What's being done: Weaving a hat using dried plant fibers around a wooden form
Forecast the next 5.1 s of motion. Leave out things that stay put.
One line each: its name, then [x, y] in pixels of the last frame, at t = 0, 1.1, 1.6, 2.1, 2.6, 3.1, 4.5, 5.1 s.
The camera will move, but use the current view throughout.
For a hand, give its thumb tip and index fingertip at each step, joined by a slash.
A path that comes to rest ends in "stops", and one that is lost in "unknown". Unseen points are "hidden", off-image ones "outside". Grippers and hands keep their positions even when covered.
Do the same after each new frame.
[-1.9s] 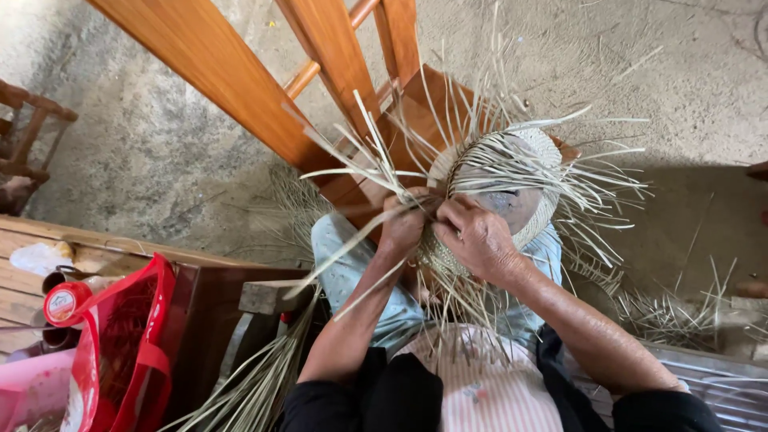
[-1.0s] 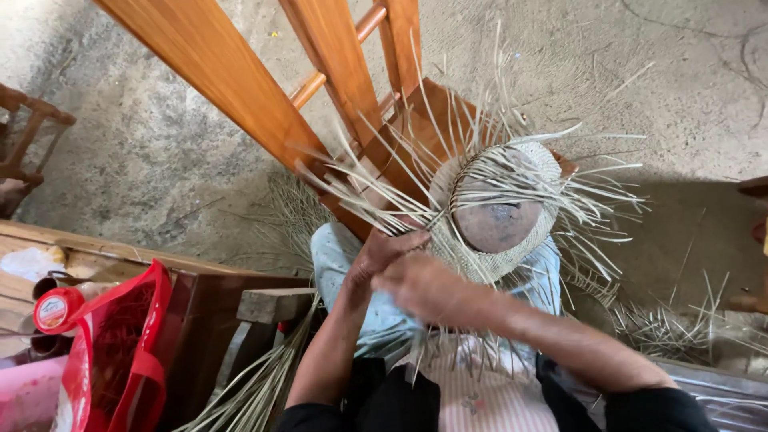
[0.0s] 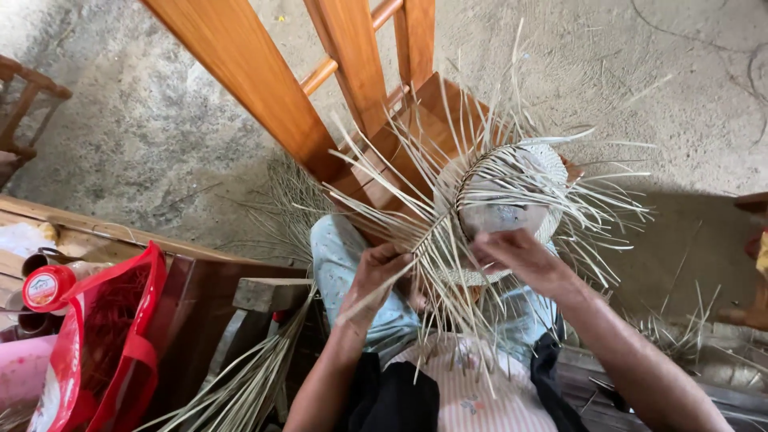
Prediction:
left hand: [415, 257]/[413, 254] [409, 258]/[411, 259] [412, 254]/[404, 241] [411, 250]/[412, 248] [413, 248]/[416, 242] [420, 252]/[415, 239] [377, 237]/[409, 231] [427, 242]/[423, 231]
right hand: [475, 237]/[470, 257] [409, 242]/[399, 247] [403, 240]/[394, 248] [412, 246]/[415, 254] [410, 246]/[414, 253] [398, 236]/[404, 238] [416, 224]/[416, 234] [419, 214]/[422, 221]

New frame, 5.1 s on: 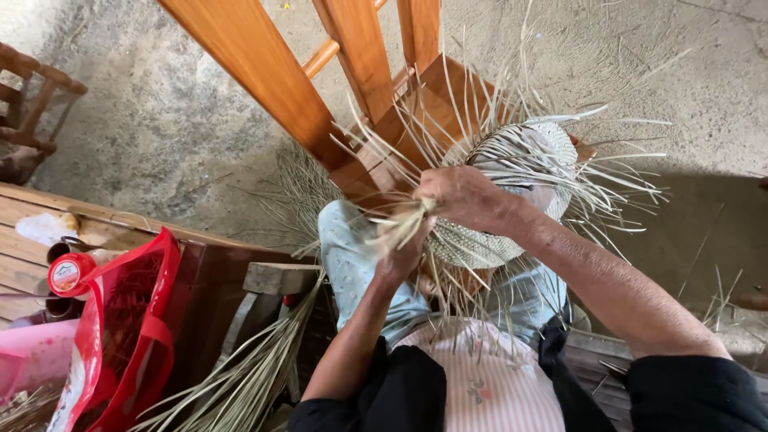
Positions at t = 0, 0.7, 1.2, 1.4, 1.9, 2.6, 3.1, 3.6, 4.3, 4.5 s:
left hand: [435, 227]/[431, 216] [441, 214]/[433, 205] [440, 217]/[433, 210] [428, 212]/[430, 210] [442, 202]/[423, 222] [455, 193]/[438, 209] [438, 193]/[433, 200] [447, 197]/[441, 191] [454, 199]/[446, 191] [452, 197]/[447, 189]
right hand: [426, 198]/[429, 206] [418, 201]/[431, 195] [418, 199]/[412, 200] [439, 207]/[436, 220] [433, 198]/[442, 193] [425, 189]/[434, 182] [438, 195]/[449, 194] [436, 186]/[443, 190] [433, 183]/[445, 186] [428, 187]/[443, 176]

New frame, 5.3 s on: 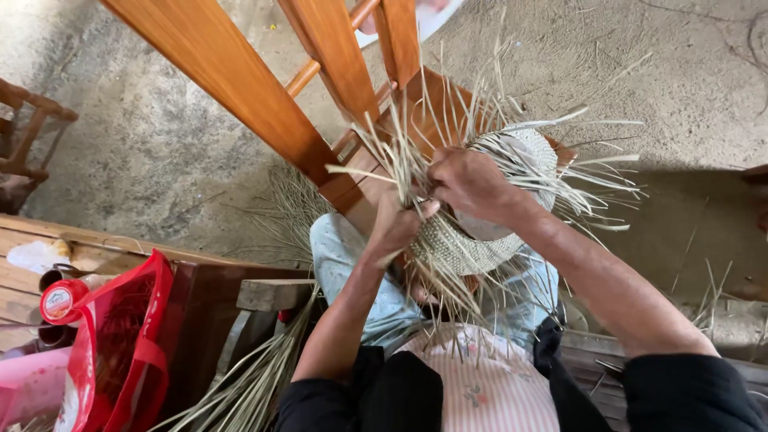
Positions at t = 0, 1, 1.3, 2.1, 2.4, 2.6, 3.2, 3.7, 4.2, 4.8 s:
left hand: [442, 208]/[435, 200] [443, 195]/[438, 187] [444, 196]/[440, 193] [446, 197]/[444, 194] [445, 197]/[443, 190] [452, 198]/[446, 190] [435, 176]/[428, 179] [372, 193]/[361, 188] [409, 215]/[395, 212] [434, 216]/[421, 208]
right hand: [434, 196]/[443, 190] [428, 181]/[437, 174] [441, 223]/[457, 218] [468, 209]/[461, 188] [469, 207]/[471, 200] [457, 208]/[462, 207] [392, 281]/[404, 270] [419, 285]/[435, 282] [415, 289]/[424, 283] [497, 185]/[510, 202]

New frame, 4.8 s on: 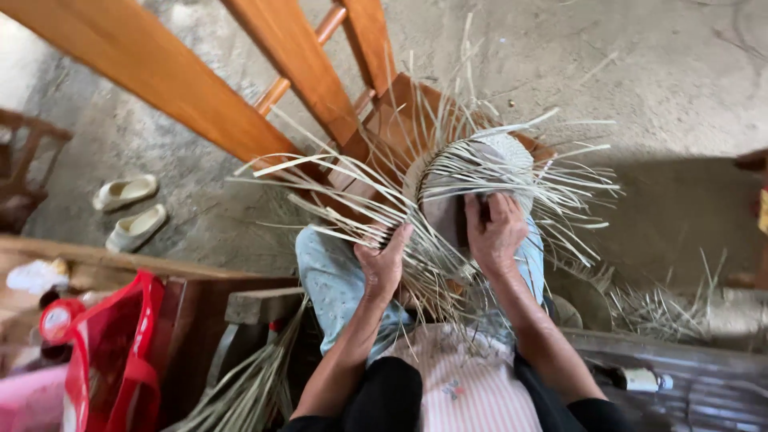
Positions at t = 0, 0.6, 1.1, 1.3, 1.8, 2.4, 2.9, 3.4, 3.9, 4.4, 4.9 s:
partly woven straw hat on a wooden form: [470, 202] [489, 184] [503, 210] [480, 216] [470, 213] stops
bundle of long dried plant fibers: [271, 358] [271, 358] [271, 358] [245, 373] [217, 378] [282, 378] [267, 380] [251, 387] [236, 411] [269, 366] [266, 398]
left hand: [412, 225]/[398, 218] [428, 210]/[423, 213] [280, 246]/[289, 251] [296, 306]/[300, 303] [255, 339]/[255, 319] [332, 353]/[333, 332] [314, 333]/[322, 348] [283, 355]/[297, 363] [295, 369]/[316, 380] [296, 326]/[302, 327] [337, 331]/[333, 309]
right hand: [469, 194]/[483, 210] [448, 261]/[442, 250] [448, 273]/[441, 260] [434, 283]/[425, 271] [414, 374]/[392, 368] [345, 316]/[341, 307] [345, 321]/[333, 297] [336, 333]/[323, 332] [358, 270]/[357, 267] [535, 179]/[506, 199] unknown

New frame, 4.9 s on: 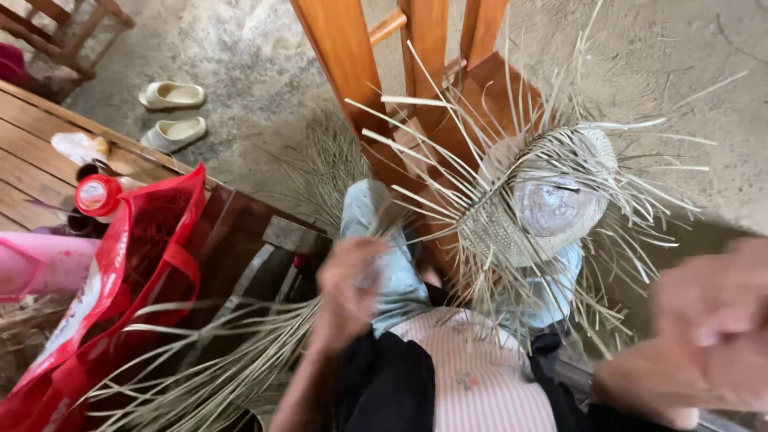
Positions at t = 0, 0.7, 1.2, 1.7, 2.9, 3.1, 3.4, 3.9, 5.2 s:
bundle of long dried plant fibers: [314, 306] [314, 300] [332, 318] [304, 311] [312, 303] stops
single dried plant fiber strand: hidden hidden hidden hidden [628, 290] [728, 240] [607, 249] [468, 239] [430, 223]
left hand: [385, 270]/[388, 247] [388, 273]/[392, 279] [375, 306]/[361, 270] [332, 290]/[318, 276] [303, 223]/[303, 221] [351, 259]/[355, 252] [478, 241]/[475, 241] [450, 257]/[447, 266] [402, 217]/[397, 211]

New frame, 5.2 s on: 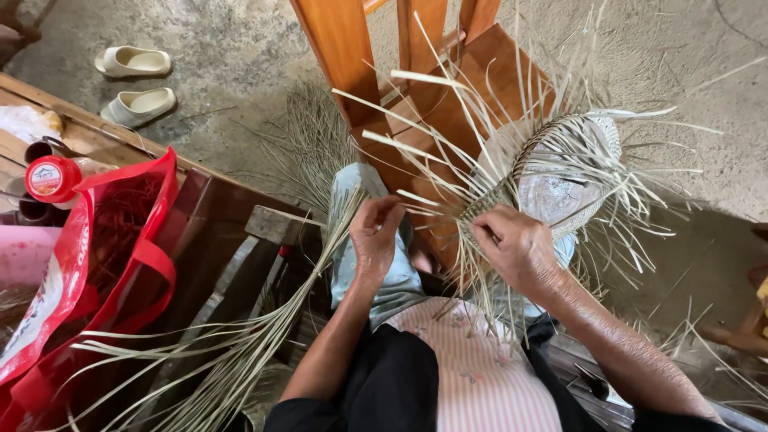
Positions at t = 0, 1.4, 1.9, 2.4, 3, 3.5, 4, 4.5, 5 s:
left hand: [402, 207]/[397, 201] [455, 214]/[455, 213] [452, 214]/[452, 215] [449, 216]/[451, 217] [455, 218]/[455, 213] [459, 212]/[457, 207] [465, 216]/[462, 212] [465, 208]/[464, 209] [463, 205]/[465, 202]
right hand: [472, 225]/[473, 225] [480, 206]/[485, 210] [537, 196]/[540, 193] [462, 217]/[461, 213] [457, 221]/[461, 216] [469, 222]/[467, 222] [452, 200]/[459, 202] [476, 216]/[471, 217] [470, 205]/[471, 212]

